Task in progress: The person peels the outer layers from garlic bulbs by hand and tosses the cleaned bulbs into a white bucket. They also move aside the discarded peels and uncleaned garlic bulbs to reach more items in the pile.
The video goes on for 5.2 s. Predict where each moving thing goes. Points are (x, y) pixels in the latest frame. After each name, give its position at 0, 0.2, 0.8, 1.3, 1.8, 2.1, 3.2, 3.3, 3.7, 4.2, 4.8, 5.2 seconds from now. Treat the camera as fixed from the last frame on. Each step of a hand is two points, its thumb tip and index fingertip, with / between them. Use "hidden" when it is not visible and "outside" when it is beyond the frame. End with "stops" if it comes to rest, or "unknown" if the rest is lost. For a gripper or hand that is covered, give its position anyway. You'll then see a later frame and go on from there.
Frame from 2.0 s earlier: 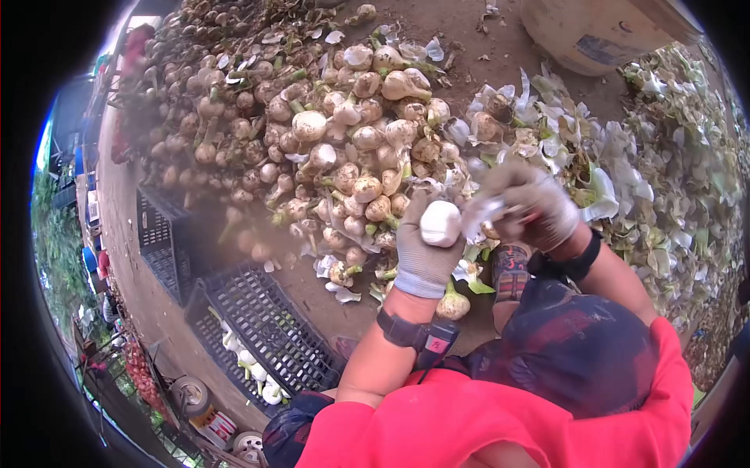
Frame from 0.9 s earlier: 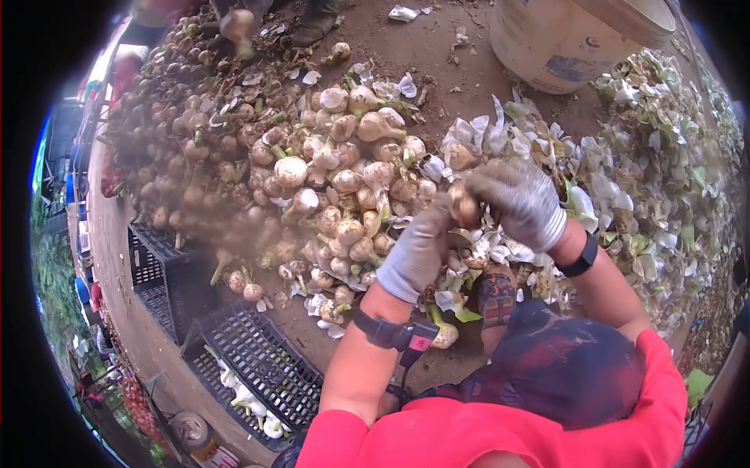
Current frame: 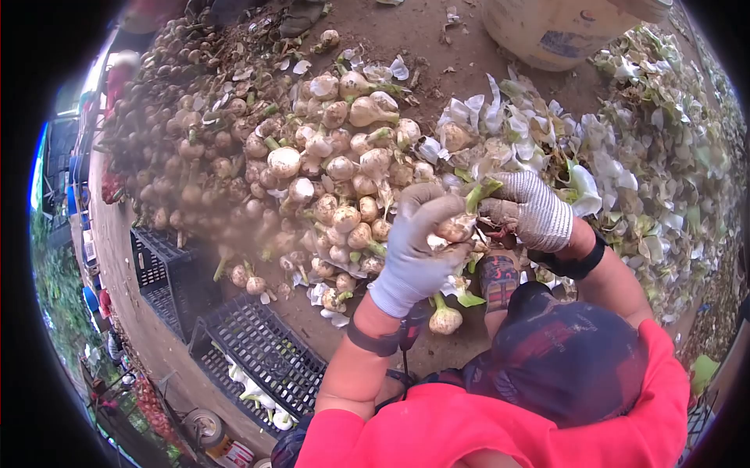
garlic bulb with green stem: (457, 226) (443, 222) (457, 194) (445, 188) (458, 186) (426, 202) (455, 209) (486, 256) (454, 217) (451, 225) (443, 228) (415, 203)
left hand: (460, 244)/(457, 201) (456, 246)/(447, 195) (444, 204)/(457, 195) (457, 205)/(433, 176) (441, 213)/(428, 196) (401, 200)/(411, 191) (450, 230)/(455, 225) (461, 262)/(468, 259) (433, 215)/(441, 204) (424, 202)/(451, 203) (427, 209)/(448, 207) (391, 194)/(413, 188)
right hand: (479, 204)/(471, 209) (485, 207)/(471, 210) (479, 236)/(465, 225) (478, 220)/(471, 189) (488, 205)/(476, 194) (522, 196)/(498, 185) (472, 195)/(464, 189) (475, 195)/(465, 184) (476, 238)/(466, 208) (491, 203)/(475, 167) (456, 241)/(459, 222) (491, 273)/(470, 257)

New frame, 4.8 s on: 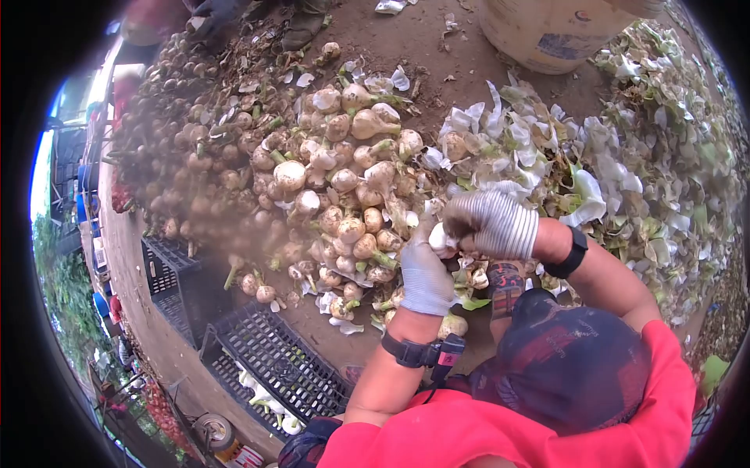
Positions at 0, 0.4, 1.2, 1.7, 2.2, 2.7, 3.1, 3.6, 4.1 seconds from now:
garlic bulb with green stem: (443, 239) (416, 215) hidden hidden hidden hidden hidden hidden hidden
garlic bulb with green stem: (455, 146) (455, 146) (455, 146) (455, 146) (444, 184) (430, 232) (413, 259) (416, 242) (336, 226)
heap of loose garlic peels: (518, 152) (518, 152) (518, 152) (532, 131) (638, 123) (610, 128) stops
left hand: (428, 220)/(448, 218) (392, 207)/(413, 200) (503, 290)/(493, 260) (394, 221)/(384, 204) (465, 160)/(461, 128) (437, 251)/(415, 201) (397, 248)/(419, 224) (409, 263)/(411, 253) (307, 254)/(315, 231)
right hand: (455, 252)/(458, 233) (491, 282)/(470, 267) (481, 270)/(472, 236) (512, 190)/(504, 176) (642, 185)/(639, 158) (435, 213)/(439, 218) (448, 248)/(431, 249) (457, 234)/(445, 226) (551, 276)/(543, 275)

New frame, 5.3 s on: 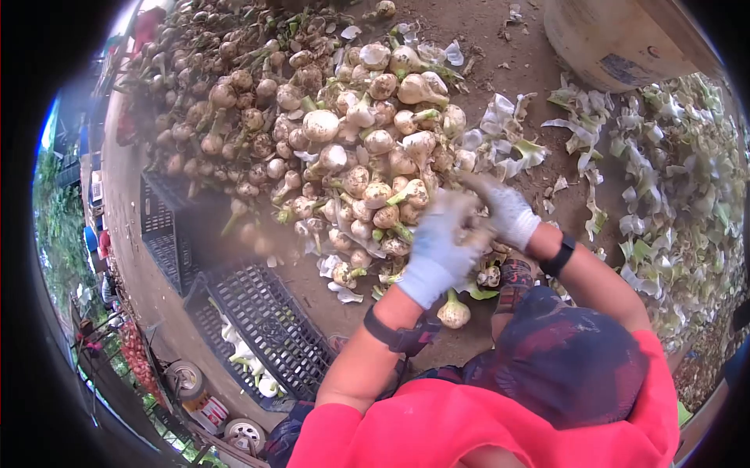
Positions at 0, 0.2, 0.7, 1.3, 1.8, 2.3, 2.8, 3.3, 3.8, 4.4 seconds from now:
garlic bulb with green stem: hidden hidden (482, 191) (489, 224) (490, 244) (408, 197) hidden hidden hidden hidden
garlic bulb with green stem: hidden hidden hidden hidden hidden hidden hidden hidden (476, 191) (475, 218)
left hand: (481, 232)/(469, 212) (417, 206)/(406, 195) (491, 217)/(467, 165) (491, 241)/(488, 193) (489, 224)/(487, 213) (369, 185)/(400, 184) unknown
right hand: (466, 223)/(459, 179) (463, 197)/(449, 174) (566, 179)/(522, 154) (515, 215)/(505, 222) (504, 247)/(496, 249) (575, 301)/(558, 288) (493, 135)/(476, 101) (454, 122)/(438, 97) (509, 176)/(488, 174) (504, 215)/(489, 212)

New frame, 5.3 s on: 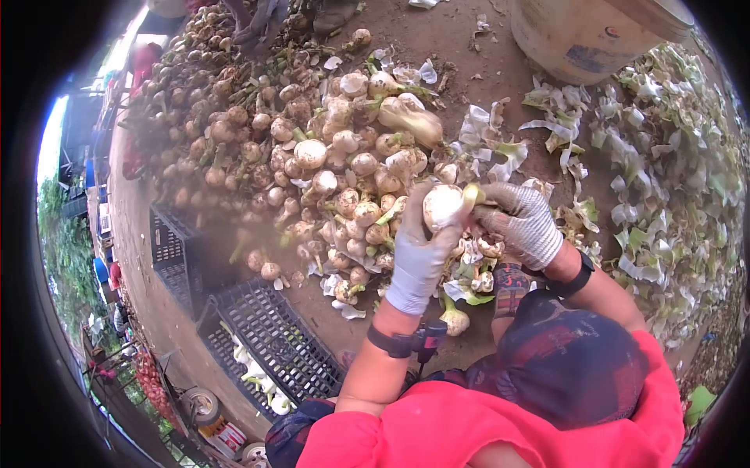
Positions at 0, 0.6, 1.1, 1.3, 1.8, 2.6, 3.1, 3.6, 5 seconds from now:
garlic bulb with green stem: (444, 207) (425, 212) (451, 201) (453, 209) (449, 222) (449, 214) (442, 235) (430, 238) hidden
left hand: (455, 226)/(430, 187) (391, 204)/(421, 183) (467, 210)/(442, 177) (461, 218)/(450, 187) (438, 228)/(440, 197) (419, 203)/(450, 196) (456, 220)/(454, 202) (416, 221)/(432, 207) (479, 238)/(481, 189)
right hand: (472, 218)/(468, 205) (560, 157)/(544, 142) (470, 217)/(473, 205) (475, 215)/(477, 207) (482, 235)/(465, 207) (471, 237)/(467, 217) (536, 187)/(533, 169) (464, 242)/(451, 219) (491, 201)/(490, 208)

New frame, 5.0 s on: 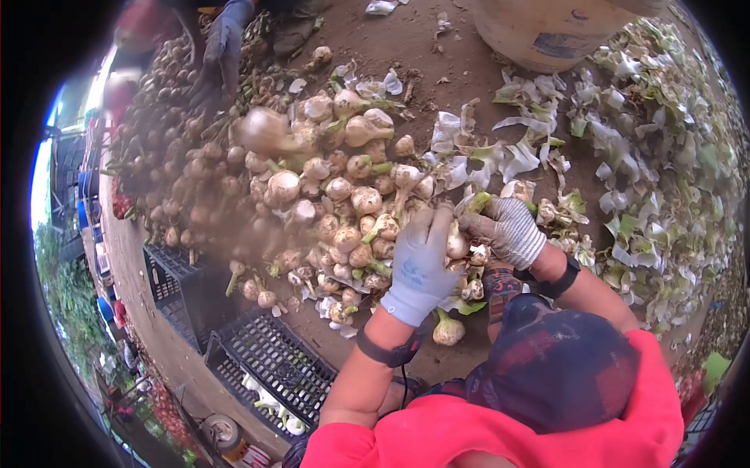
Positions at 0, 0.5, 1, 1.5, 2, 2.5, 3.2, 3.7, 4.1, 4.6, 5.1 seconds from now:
garlic bulb with green stem: (454, 240) (435, 258) (420, 250) (440, 270) (385, 246) (383, 229) (218, 409) hidden hidden hidden hidden
garlic bulb with green stem: hidden hidden hidden hidden (472, 214) (472, 214) (472, 214) (472, 214) (462, 223) (440, 252) (444, 234)
left hand: (457, 256)/(451, 208) (430, 276)/(427, 234) (406, 254)/(423, 231) (407, 256)/(414, 250) (343, 231)/(370, 217) (343, 234)/(368, 225) (213, 403)/(203, 398) (505, 296)/(503, 268) (438, 234)/(447, 220) (444, 274)/(433, 226) (422, 257)/(397, 220)
right hand: (463, 219)/(465, 223) (449, 236)/(451, 241) (460, 264)/(446, 264) (474, 227)/(471, 218) (494, 231)/(475, 184) (466, 240)/(469, 207) (483, 233)/(476, 226) (485, 277)/(486, 223) (472, 243)/(466, 200) (455, 233)/(453, 238) (469, 265)/(448, 255)

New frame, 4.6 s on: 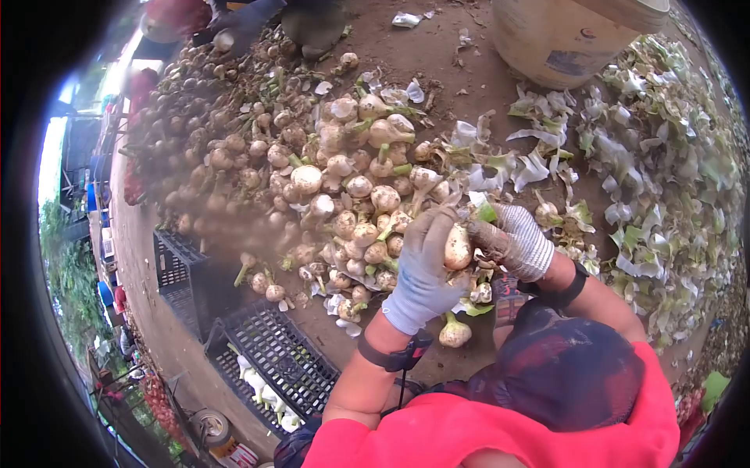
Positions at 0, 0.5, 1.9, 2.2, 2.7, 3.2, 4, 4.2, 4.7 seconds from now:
garlic bulb with green stem: (455, 247) (460, 226) (368, 265) (399, 246) (232, 368) hidden hidden hidden hidden
garlic bulb with green stem: hidden hidden (483, 218) (483, 218) (483, 218) (465, 246) (457, 257) (457, 253) (469, 248)
left hand: (459, 264)/(452, 215) (442, 241)/(419, 207) (333, 253)/(354, 246) (362, 251)/(379, 243) (228, 368)/(225, 363) (439, 234)/(468, 231) (462, 268)/(461, 209) (443, 241)/(452, 210) (449, 263)/(451, 253)
right hand: (472, 224)/(468, 231) (485, 251)/(465, 244) (502, 185)/(495, 167) (421, 268)/(408, 246) (522, 218)/(509, 183) (475, 264)/(460, 215) (482, 244)/(471, 239) (496, 252)/(472, 244) (494, 237)/(487, 226)

